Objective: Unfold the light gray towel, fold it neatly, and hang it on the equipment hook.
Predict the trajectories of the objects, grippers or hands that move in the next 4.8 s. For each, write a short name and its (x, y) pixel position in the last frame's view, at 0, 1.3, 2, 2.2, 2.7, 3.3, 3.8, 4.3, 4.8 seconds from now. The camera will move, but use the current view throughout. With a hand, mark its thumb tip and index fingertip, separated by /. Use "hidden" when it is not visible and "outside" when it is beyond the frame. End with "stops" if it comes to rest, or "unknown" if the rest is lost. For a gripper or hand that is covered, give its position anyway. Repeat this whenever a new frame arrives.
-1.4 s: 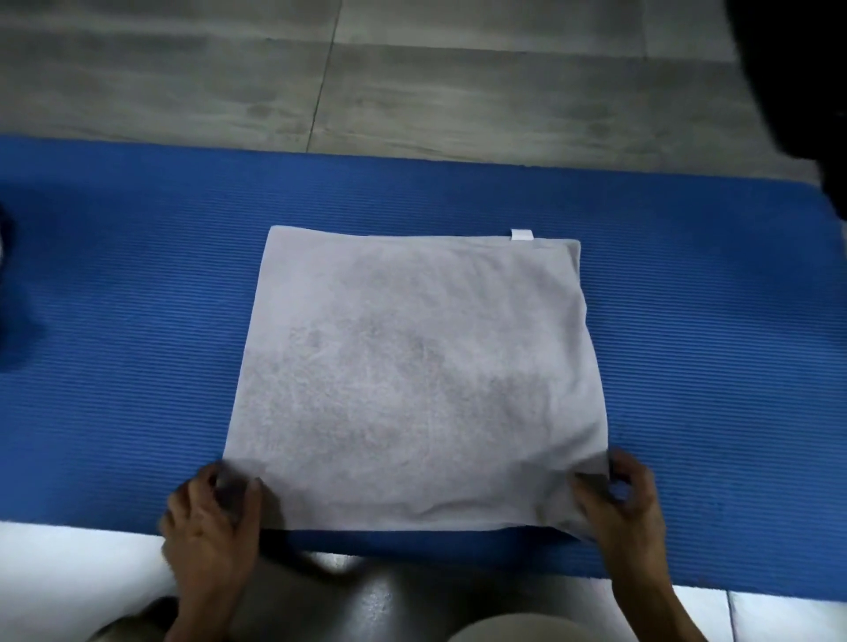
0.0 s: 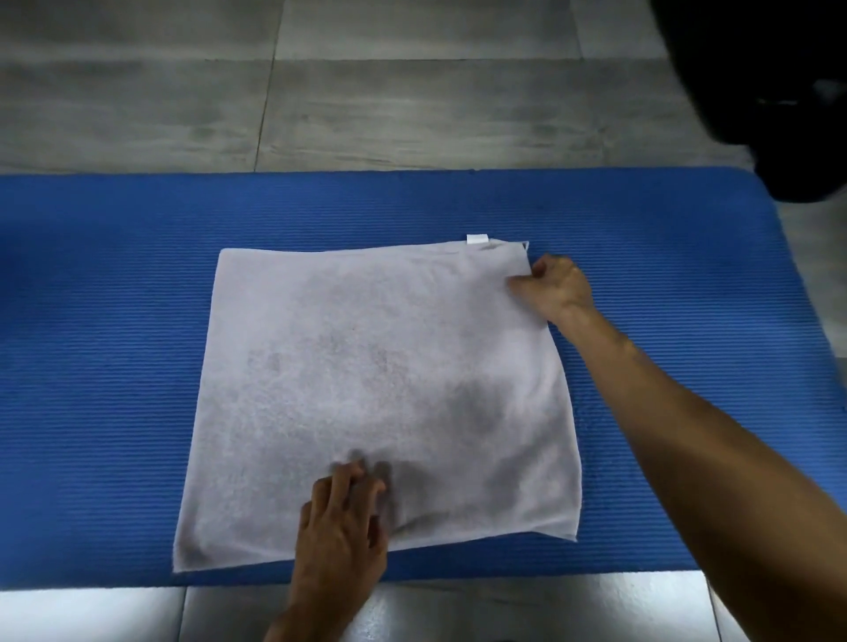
light gray towel: (381, 397) (363, 401) (357, 392) (367, 403) (371, 406) (362, 406) (366, 401) (379, 394) (375, 396)
left hand: (384, 538)/(386, 497) (377, 491)/(333, 457) (413, 428)/(407, 382) (328, 519)/(343, 513) (328, 534)/(307, 535) (324, 541)/(309, 522) (444, 536)/(464, 498) (424, 477)/(433, 458) (345, 499)/(337, 452)
right hand: (514, 281)/(524, 285) (467, 364)/(457, 342) (406, 378)/(406, 377) (326, 304)/(328, 292) (308, 286)/(303, 272) (267, 311)/(297, 304) (436, 262)/(433, 274) (515, 272)/(516, 271) (541, 431)/(547, 422)

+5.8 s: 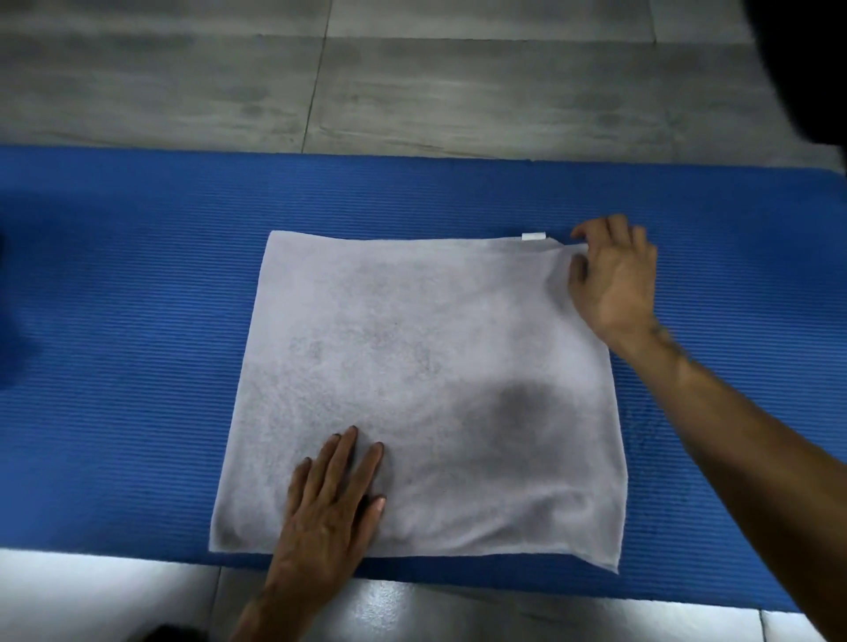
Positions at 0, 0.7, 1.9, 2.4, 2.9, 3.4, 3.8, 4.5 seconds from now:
light gray towel: (423, 394) (428, 400) (424, 356) (424, 421) (459, 422) (536, 414) (522, 409) hidden
left hand: (379, 499)/(375, 446) (272, 501)/(231, 477) (270, 409)/(241, 393) (259, 469)/(261, 456) (433, 459)/(415, 387) (458, 501)/(469, 464) (462, 489)/(470, 451) (203, 253)/(182, 178)
right hand: (584, 262)/(583, 241) (583, 523)/(595, 524) (563, 450)/(547, 399) (572, 445)/(558, 421) (471, 409)/(466, 374) (621, 384)/(617, 338) (557, 450)/(561, 414) unknown

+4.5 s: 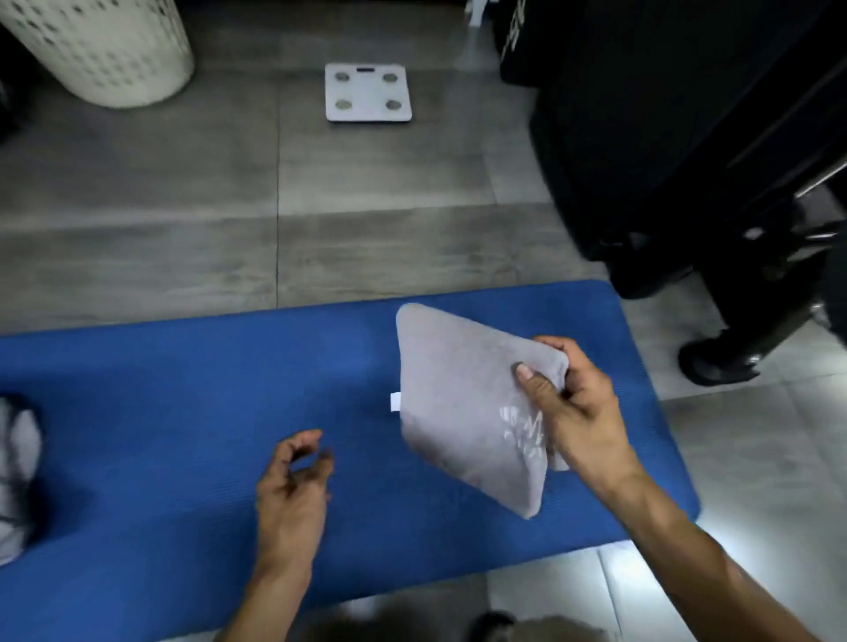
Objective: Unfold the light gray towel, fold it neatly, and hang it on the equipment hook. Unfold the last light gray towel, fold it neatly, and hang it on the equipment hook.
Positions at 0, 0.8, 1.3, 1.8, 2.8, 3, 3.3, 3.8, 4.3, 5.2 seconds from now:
light gray towel: (476, 404) hidden hidden hidden outside outside outside outside outside outside

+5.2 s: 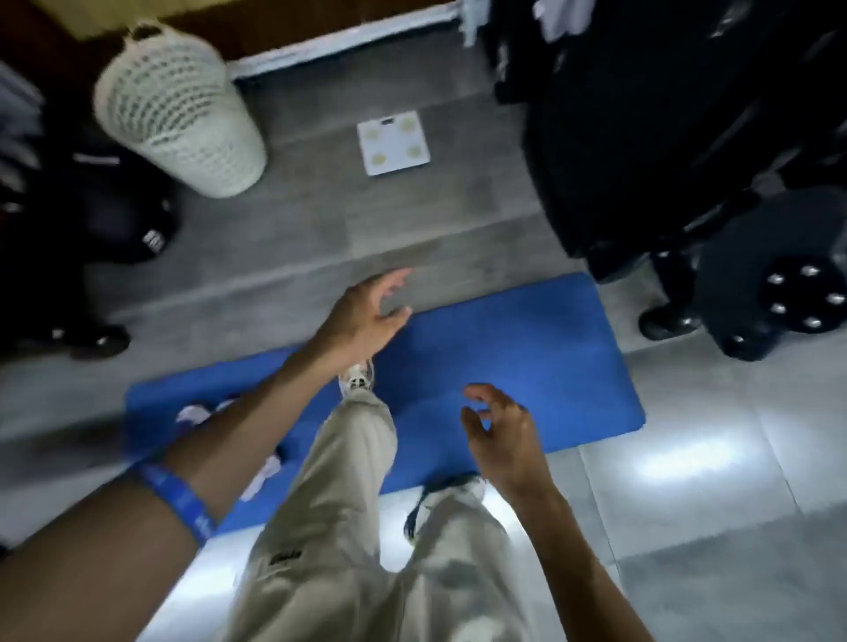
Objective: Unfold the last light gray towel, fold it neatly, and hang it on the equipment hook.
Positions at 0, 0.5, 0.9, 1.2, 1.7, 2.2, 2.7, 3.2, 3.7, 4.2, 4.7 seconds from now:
light gray towel: (249, 470) (249, 470) (249, 470) (249, 470) (249, 470) (14, 564) outside outside outside (347, 628) (376, 537)
left hand: (406, 310)/(406, 272) (158, 535)/(159, 496) (59, 616)/(64, 584) (171, 557)/(173, 537) (220, 533)/(220, 521) (48, 596)/(20, 562) outside outside outside outside/(320, 588) outside
right hand: (464, 411)/(461, 391) (307, 576)/(300, 585) (183, 597)/(195, 605) (212, 527)/(215, 514) (258, 492)/(256, 480) (34, 566)/outside outside outside outside outside (552, 443)/(539, 416)

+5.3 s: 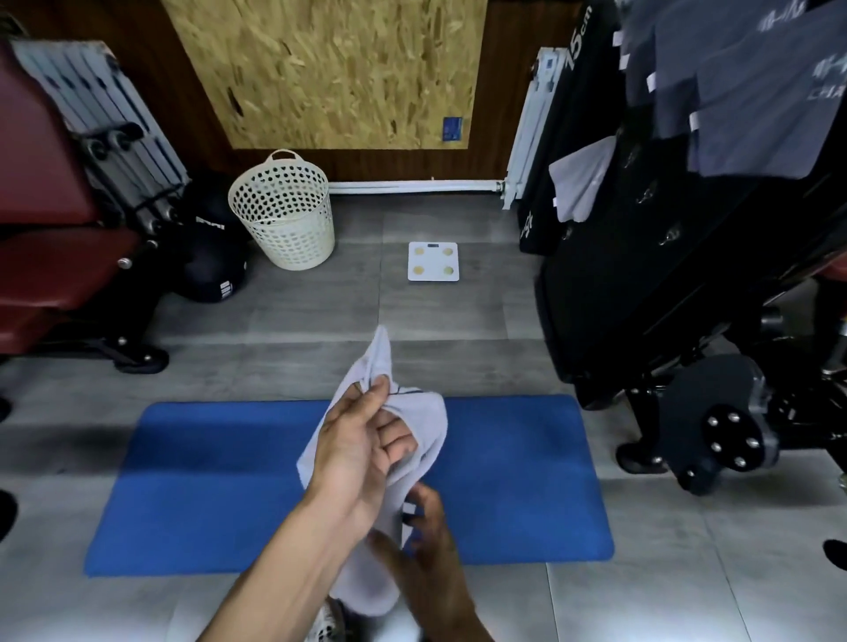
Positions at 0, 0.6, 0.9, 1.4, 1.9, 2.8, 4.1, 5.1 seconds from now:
light gray towel: (404, 463) (413, 407) (386, 379) (309, 491) (324, 467) (344, 448) (372, 481) (353, 500)
left hand: (395, 381)/(385, 397) (337, 411)/(317, 390) (320, 451)/(354, 435) (332, 406)/(308, 431) (291, 394)/(283, 414) (269, 339)/(264, 336) (353, 460)/(353, 438) (244, 483)/(201, 494)
right hand: (363, 543)/(392, 487) (435, 323)/(409, 327) (385, 318)/(376, 276) (356, 470)/(353, 449) (322, 477)/(345, 482) (412, 507)/(406, 502) (358, 422)/(355, 429) (490, 511)/(480, 512)

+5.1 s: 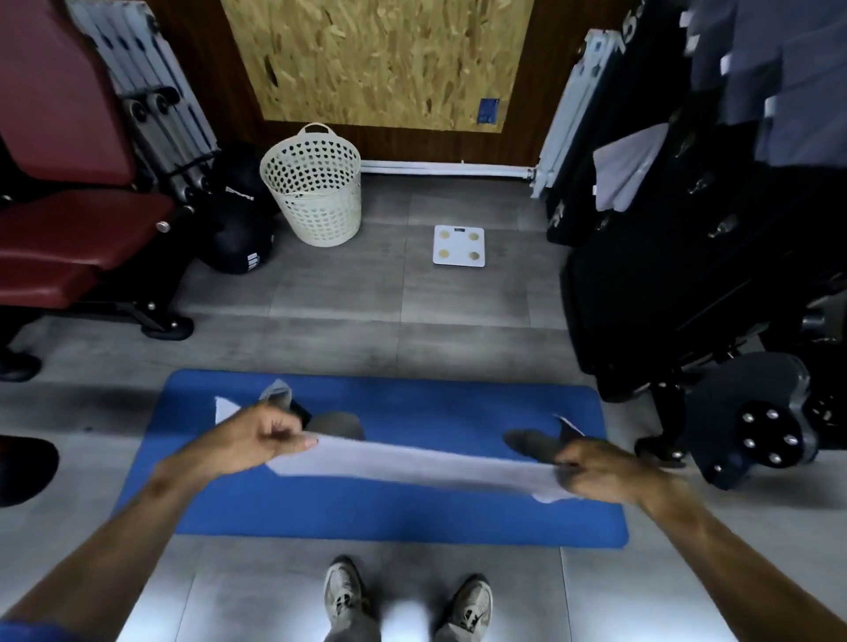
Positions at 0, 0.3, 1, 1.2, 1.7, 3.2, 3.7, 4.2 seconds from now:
light gray towel: (417, 465) (429, 537) (422, 425) (416, 390) (424, 427) (425, 465) (441, 460) (443, 459)
left hand: (318, 439)/(274, 447) (297, 518)/(252, 508) (292, 389)/(296, 388) (310, 387)/(314, 383) (344, 464)/(347, 462) (433, 501)/(443, 496) (452, 493)/(462, 475) (446, 505)/(457, 482)
right hand: (553, 484)/(543, 484) (587, 554)/(612, 558) (534, 376)/(544, 381) (518, 386)/(530, 394) (503, 468)/(503, 465) (530, 525)/(536, 518) (536, 455)/(539, 450) (546, 428)/(555, 422)

